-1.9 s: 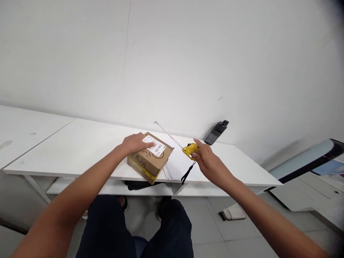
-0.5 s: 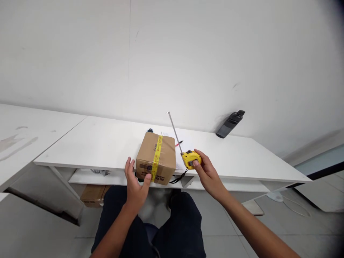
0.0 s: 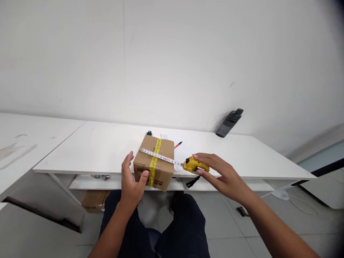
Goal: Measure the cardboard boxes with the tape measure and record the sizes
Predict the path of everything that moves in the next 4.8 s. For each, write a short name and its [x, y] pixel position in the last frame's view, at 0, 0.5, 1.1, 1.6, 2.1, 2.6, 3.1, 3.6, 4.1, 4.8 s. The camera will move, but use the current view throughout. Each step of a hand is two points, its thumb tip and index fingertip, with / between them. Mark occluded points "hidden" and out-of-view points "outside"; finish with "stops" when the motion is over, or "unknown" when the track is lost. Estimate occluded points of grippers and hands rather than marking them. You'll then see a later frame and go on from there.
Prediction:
small cardboard box with yellow tape: [154, 162] [157, 162] [158, 161] [152, 141] [159, 130] stops
yellow tape measure: [193, 165] [191, 163] [185, 165] [156, 145] [154, 185] [171, 161] [157, 151] stops
red and black pen: [178, 145] [178, 145] [178, 145] [178, 145] [178, 145] [173, 141] [189, 147] [184, 143] stops
left hand: [145, 169]/[130, 152] [151, 169]/[138, 152] [151, 167]/[138, 149] [139, 144]/[117, 132] [155, 187]/[153, 175] [174, 162]/[173, 157] [160, 155]/[155, 152] stops
right hand: [199, 170]/[192, 156] [198, 170]/[188, 155] [191, 170]/[182, 155] [162, 150]/[157, 139] [164, 198]/[161, 178] [179, 143]/[178, 142] [182, 140]/[182, 141] [176, 147]/[176, 149] stops

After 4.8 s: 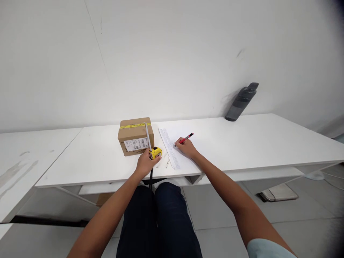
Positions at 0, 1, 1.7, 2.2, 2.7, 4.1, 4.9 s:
yellow tape measure: [155, 153] [156, 154] [157, 155] [156, 156] [155, 155] [147, 130] [148, 123]
red and black pen: [184, 140] [185, 140] [186, 140] [179, 148] stops
right hand: [176, 144]/[177, 146] [177, 144]/[178, 146] [179, 144]/[179, 147] [180, 144]/[174, 140] [152, 156]/[154, 147] [146, 134]/[145, 125] [144, 123]/[147, 117]

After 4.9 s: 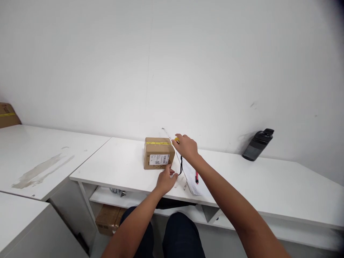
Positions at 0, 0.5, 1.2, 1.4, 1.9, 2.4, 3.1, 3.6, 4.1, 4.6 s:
small cardboard box with yellow tape: [159, 153] [159, 153] [159, 155] [160, 152] [166, 153] [170, 152] [173, 153] [163, 152] [162, 154] [162, 156]
yellow tape measure: [177, 140] [170, 149] [171, 155] [171, 153] [160, 151] [161, 149] [169, 151] [186, 146] [186, 151] [180, 153]
left hand: [176, 174]/[173, 165] [167, 153]/[169, 155] [168, 138]/[167, 138] [168, 138]/[168, 139] [172, 138]/[170, 139] [174, 138]/[172, 139] [175, 139]/[172, 141] [164, 126]/[160, 127] [158, 140]/[153, 144] [157, 143]/[150, 147]
right hand: [174, 140]/[176, 136] [169, 147]/[170, 147] [168, 157]/[175, 146] [168, 157]/[175, 148] [152, 169]/[166, 159] [155, 150]/[164, 149] [166, 155]/[171, 153] [189, 146]/[185, 148] [189, 153]/[183, 156] [182, 156]/[178, 157]

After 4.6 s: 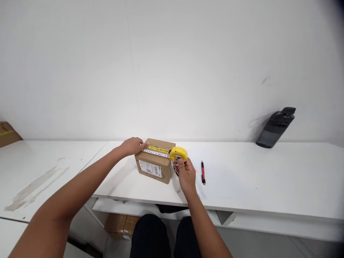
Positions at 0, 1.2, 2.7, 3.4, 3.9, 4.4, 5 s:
small cardboard box with yellow tape: [155, 161] [157, 162] [163, 163] [162, 162] [159, 160] [154, 171] [148, 186]
yellow tape measure: [178, 154] [171, 155] [190, 159] [188, 158] [203, 151] [213, 151] [184, 159]
left hand: [151, 145]/[144, 150] [151, 145]/[153, 145] [164, 147]/[164, 142] [164, 146]/[164, 142] [147, 142]/[151, 143] unknown
right hand: [179, 158]/[176, 158] [168, 157]/[173, 148] [189, 163]/[189, 155] [186, 163]/[188, 154] [202, 157]/[204, 147] [217, 154]/[215, 140] [185, 164]/[182, 149]

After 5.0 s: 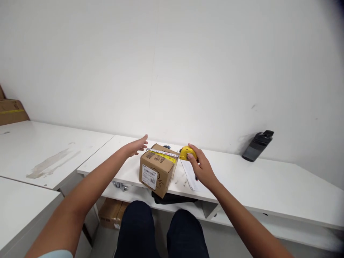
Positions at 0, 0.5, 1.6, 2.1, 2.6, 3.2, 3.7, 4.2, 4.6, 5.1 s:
small cardboard box with yellow tape: [158, 169] [164, 170] [156, 153] hidden hidden [146, 155] stops
yellow tape measure: [188, 153] [195, 164] [196, 168] [184, 168] [179, 170] stops
red and black pen: [199, 169] [199, 169] [199, 169] [199, 169] [199, 169] [199, 169] [198, 172] [198, 175] [198, 167] [195, 156]
left hand: [148, 135]/[150, 146] [165, 147]/[161, 156] [142, 142]/[142, 153] unknown
right hand: [190, 155]/[188, 145] [196, 168]/[194, 156] [196, 166]/[201, 165] [182, 170]/[185, 161] [185, 156]/[183, 153] [168, 148]/[169, 143] [167, 152]/[167, 142] [195, 165]/[197, 159] [199, 161]/[196, 160] [202, 157]/[200, 153]

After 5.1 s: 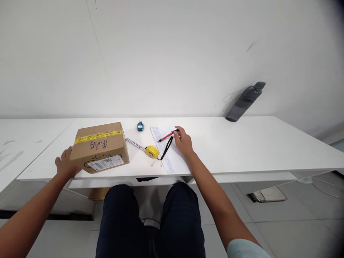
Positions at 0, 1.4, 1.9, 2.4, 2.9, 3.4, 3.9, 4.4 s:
red and black pen: [168, 135] [179, 145] stops
right hand: [177, 132]/[176, 128] [166, 141]/[165, 145] [165, 142]/[171, 148] [166, 143]/[173, 147] [166, 143]/[174, 147] [167, 142]/[175, 147] [168, 142]/[175, 146] [168, 142]/[172, 147]

